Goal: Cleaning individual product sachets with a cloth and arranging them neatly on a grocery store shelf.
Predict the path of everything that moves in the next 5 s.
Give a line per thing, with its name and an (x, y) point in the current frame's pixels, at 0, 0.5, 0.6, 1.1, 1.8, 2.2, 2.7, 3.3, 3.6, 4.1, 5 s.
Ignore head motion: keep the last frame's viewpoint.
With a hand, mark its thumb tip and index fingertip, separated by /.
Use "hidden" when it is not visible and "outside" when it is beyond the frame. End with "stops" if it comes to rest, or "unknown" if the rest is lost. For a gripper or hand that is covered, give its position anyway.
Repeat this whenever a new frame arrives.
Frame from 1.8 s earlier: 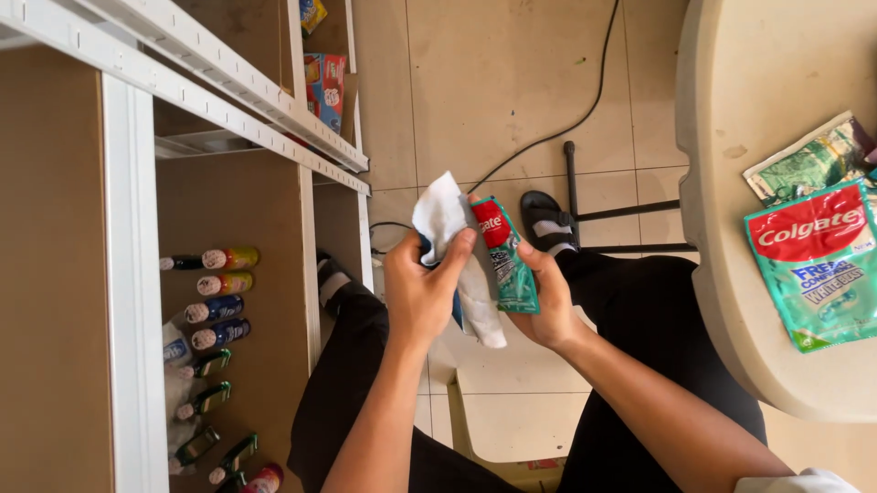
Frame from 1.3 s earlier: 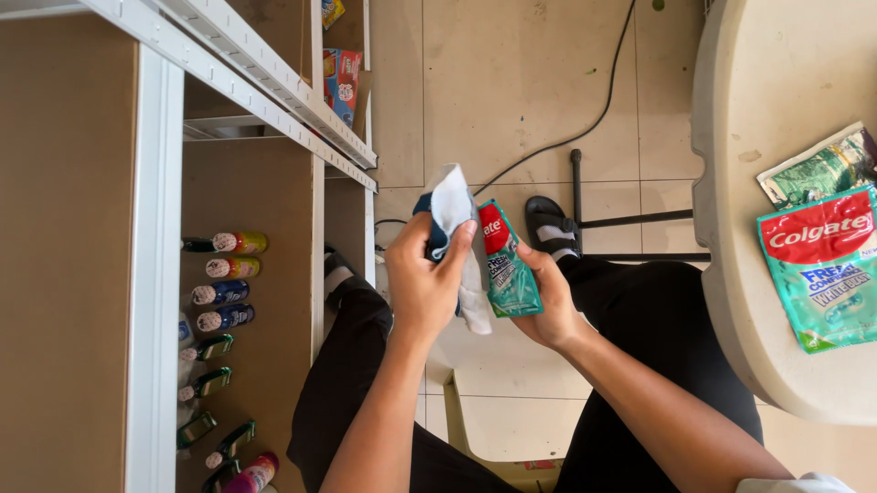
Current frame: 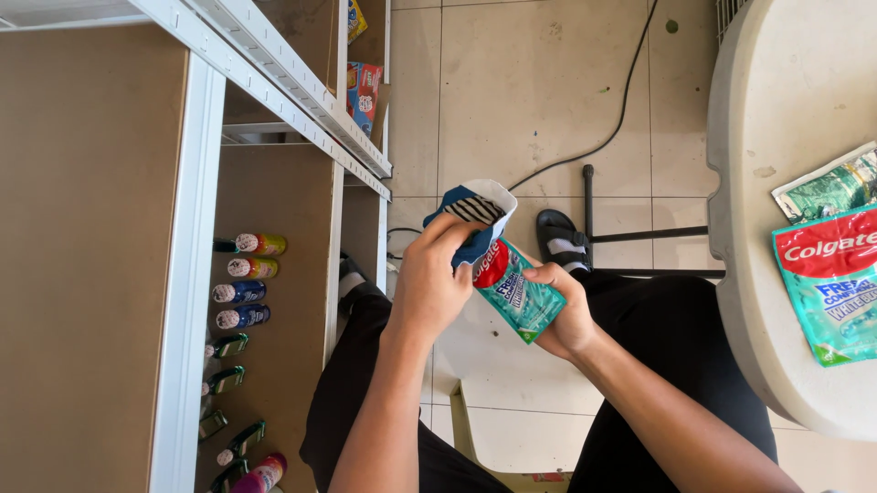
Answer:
teal and red Colgate sachet: (515, 286) (522, 279) (528, 280) (528, 278) (518, 275) (524, 271) (543, 263) (531, 263) (532, 271) (532, 271) (521, 244)
white and blue striped cloth: (474, 219) (472, 215) (483, 220) (483, 220) (472, 209) (497, 226) (510, 273) (490, 260) (496, 258) (499, 236) (548, 260)
left hand: (465, 260)/(484, 228) (470, 263)/(492, 226) (474, 267)/(496, 232) (474, 262)/(493, 230) (472, 247)/(486, 217) (495, 264)/(511, 236) (523, 255)/(507, 255) (501, 229)/(489, 236) (505, 235)/(497, 238) (514, 249)/(517, 241) (537, 282)/(562, 279)
right hand: (530, 273)/(493, 242) (550, 266)/(514, 256) (560, 262)/(523, 254) (562, 261)/(525, 255) (546, 238)/(503, 244) (563, 222)/(504, 232) (560, 221)/(509, 194) (534, 254)/(504, 200) (548, 241)/(505, 220) (571, 219)/(503, 238) (594, 196)/(519, 226)

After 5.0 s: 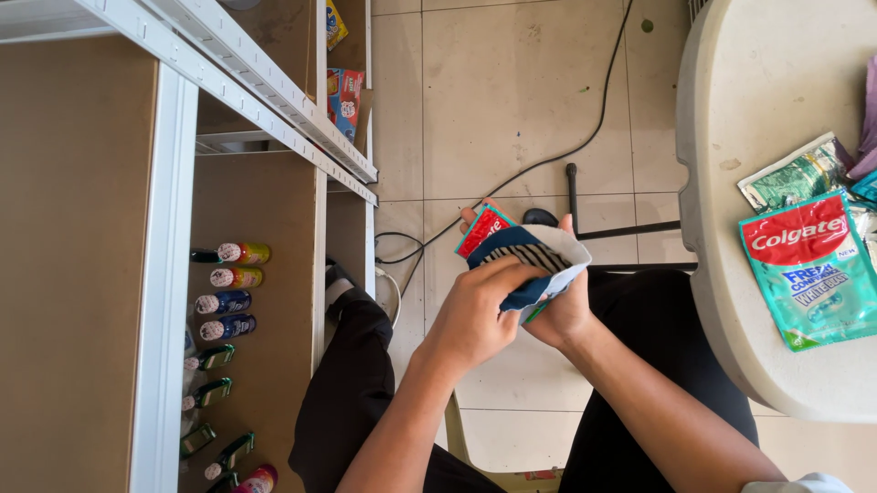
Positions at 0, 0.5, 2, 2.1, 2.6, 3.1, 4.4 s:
teal and red Colgate sachet: (504, 246) (504, 244) (525, 227) (530, 227) (525, 258) (519, 265) (518, 243)
white and blue striped cloth: (532, 262) (531, 262) (538, 269) (539, 267) (487, 265) (482, 268) (520, 263)
left hand: (521, 283)/(546, 280) (521, 283)/(544, 276) (533, 294)/(552, 284) (540, 291)/(554, 280) (489, 228)/(475, 245) (484, 235)/(470, 259) (510, 293)/(523, 264)
right hand: (573, 198)/(502, 229) (576, 215)/(489, 199) (615, 218)/(528, 217) (633, 206)/(522, 202) (540, 266)/(504, 195) (536, 283)/(494, 198) (581, 199)/(504, 206)

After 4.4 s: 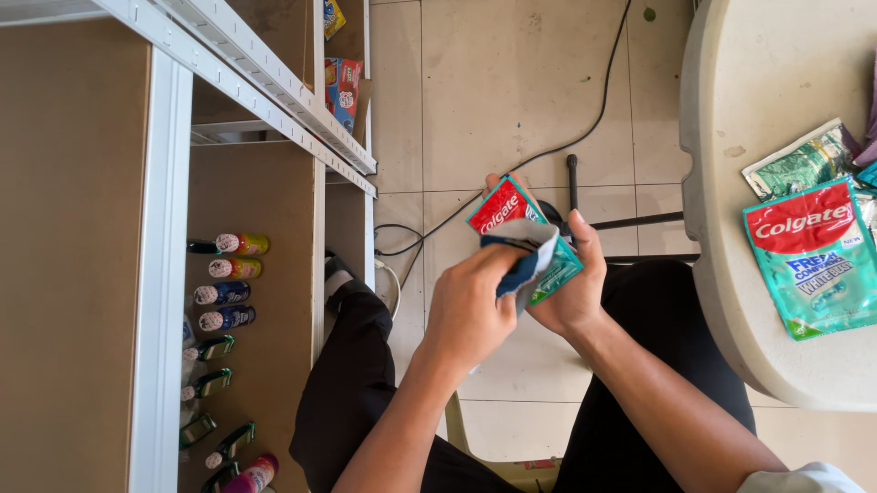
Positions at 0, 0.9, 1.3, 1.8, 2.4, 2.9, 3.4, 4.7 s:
teal and red Colgate sachet: (523, 236) (507, 231) (527, 248) (518, 266) (499, 267) (498, 269) (517, 251) (500, 231)
white and blue striped cloth: (523, 256) (547, 256) (530, 239) (492, 212) (451, 197) (451, 192) (456, 201) (542, 244)
left hand: (513, 286)/(527, 257) (533, 274)/(555, 264) (527, 260)/(537, 245) (481, 244)/(499, 213) (440, 230)/(458, 197) (443, 215)/(460, 199) (446, 224)/(464, 206) (532, 259)/(556, 258)
right hand: (590, 192)/(510, 197) (579, 196)/(509, 184) (584, 203)/(517, 209) (546, 232)/(501, 243) (531, 253)/(491, 252) (529, 255)/(482, 241) (555, 237)/(514, 232) (578, 208)/(514, 171)

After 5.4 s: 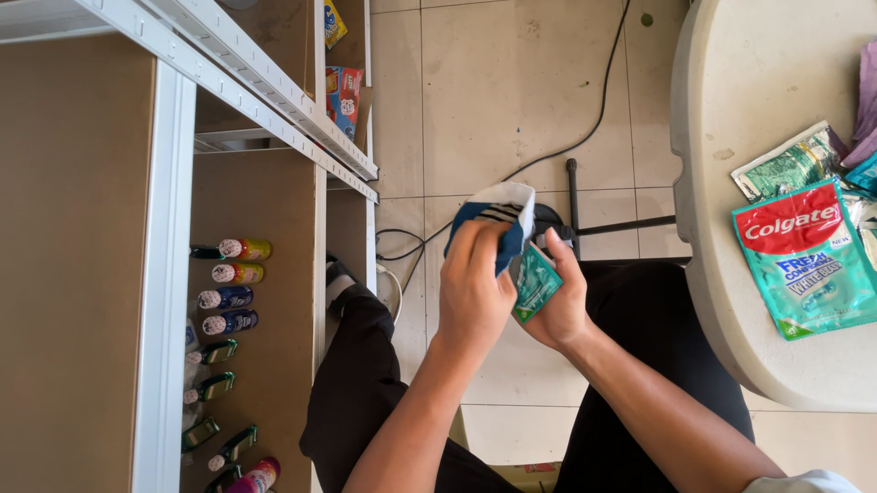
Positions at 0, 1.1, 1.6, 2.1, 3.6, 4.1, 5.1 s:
teal and red Colgate sachet: (526, 270) (497, 260) (484, 274) (529, 259) (504, 278) (498, 267) (517, 265)
white and blue striped cloth: (496, 226) (443, 252) (460, 269) (488, 274) (473, 226) (448, 215) (494, 237)
left hand: (496, 238)/(514, 232) (474, 233)/(454, 218) (488, 242)/(478, 228) (515, 254)/(499, 256) (496, 243)/(489, 240) (461, 220)/(451, 215) (492, 266)/(508, 247)
right hand: (556, 233)/(503, 233) (535, 273)/(509, 200) (476, 297)/(478, 215) (557, 248)/(509, 226) (530, 265)/(494, 230) (540, 256)/(493, 228) (578, 220)/(500, 234)

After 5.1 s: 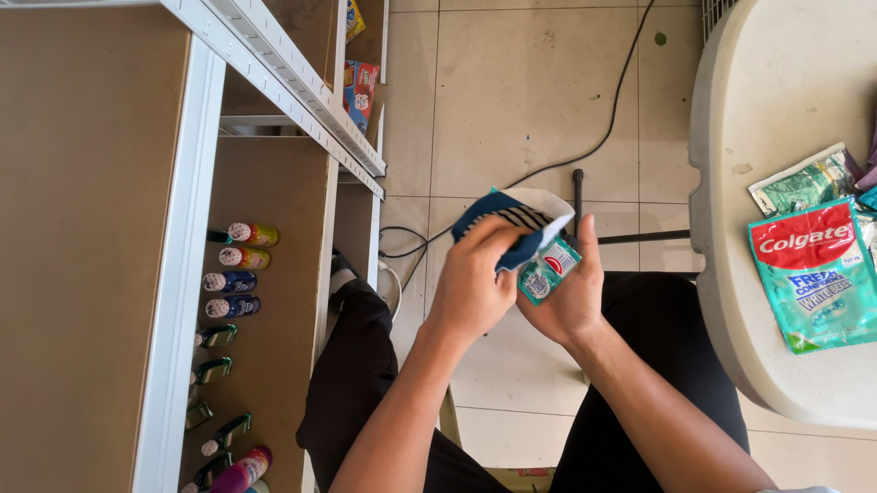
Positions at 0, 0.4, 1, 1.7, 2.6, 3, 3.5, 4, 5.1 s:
teal and red Colgate sachet: (537, 255) (533, 257) (495, 226) (523, 245) (525, 215) (537, 216) (547, 234) (537, 237) (550, 224)
white and blue striped cloth: (515, 226) (504, 216) (536, 236) (526, 224) (538, 246) (547, 256) (514, 266) (510, 272) (540, 306)
left hand: (511, 255)/(530, 237) (505, 245)/(519, 226) (538, 260)/(548, 246) (548, 247)/(539, 233) (536, 270)/(545, 258) (533, 283)/(555, 274) (535, 236)/(518, 239) (522, 230)/(507, 244) (573, 274)/(546, 287)
right hand: (603, 212)/(522, 223) (553, 224)/(516, 231) (572, 223)/(530, 241) (585, 202)/(529, 239) (621, 207)/(534, 179) (628, 208)/(543, 174) (587, 222)/(532, 212) (561, 272)/(526, 189) (587, 253)/(541, 223)

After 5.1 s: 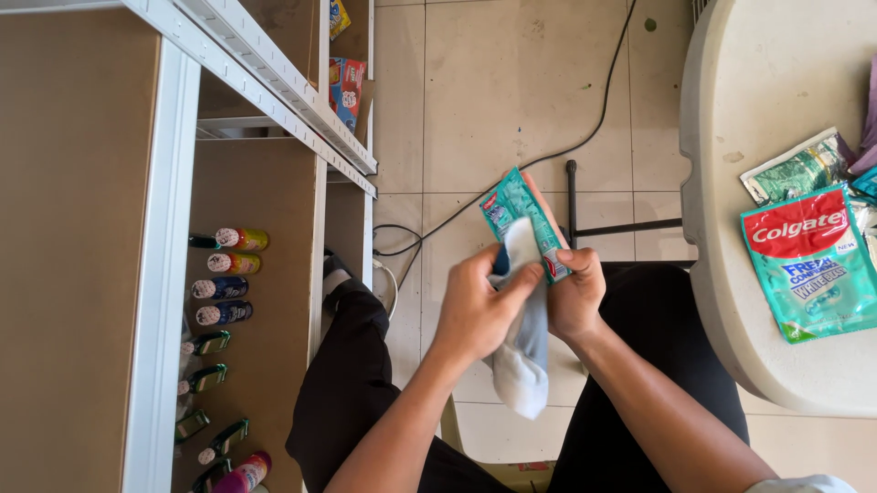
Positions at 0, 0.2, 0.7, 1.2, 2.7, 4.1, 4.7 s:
teal and red Colgate sachet: (525, 222) (527, 229) (522, 224) (502, 249) (500, 262) (496, 248) (495, 218)
white and blue striped cloth: (521, 305) (513, 290) (523, 307) (454, 255) (460, 226) (501, 237) (511, 257)
left hand: (551, 271)/(525, 285) (532, 252)/(513, 269) (549, 272)/(529, 272) (459, 215)/(444, 223) (479, 250)/(473, 240) (521, 259)/(512, 247) (517, 284)/(525, 273)
right hand: (563, 248)/(516, 222) (559, 257)/(516, 228) (565, 236)/(532, 231) (544, 264)/(488, 227) (539, 256)/(489, 215) (569, 211)/(487, 215) (587, 208)/(501, 176)

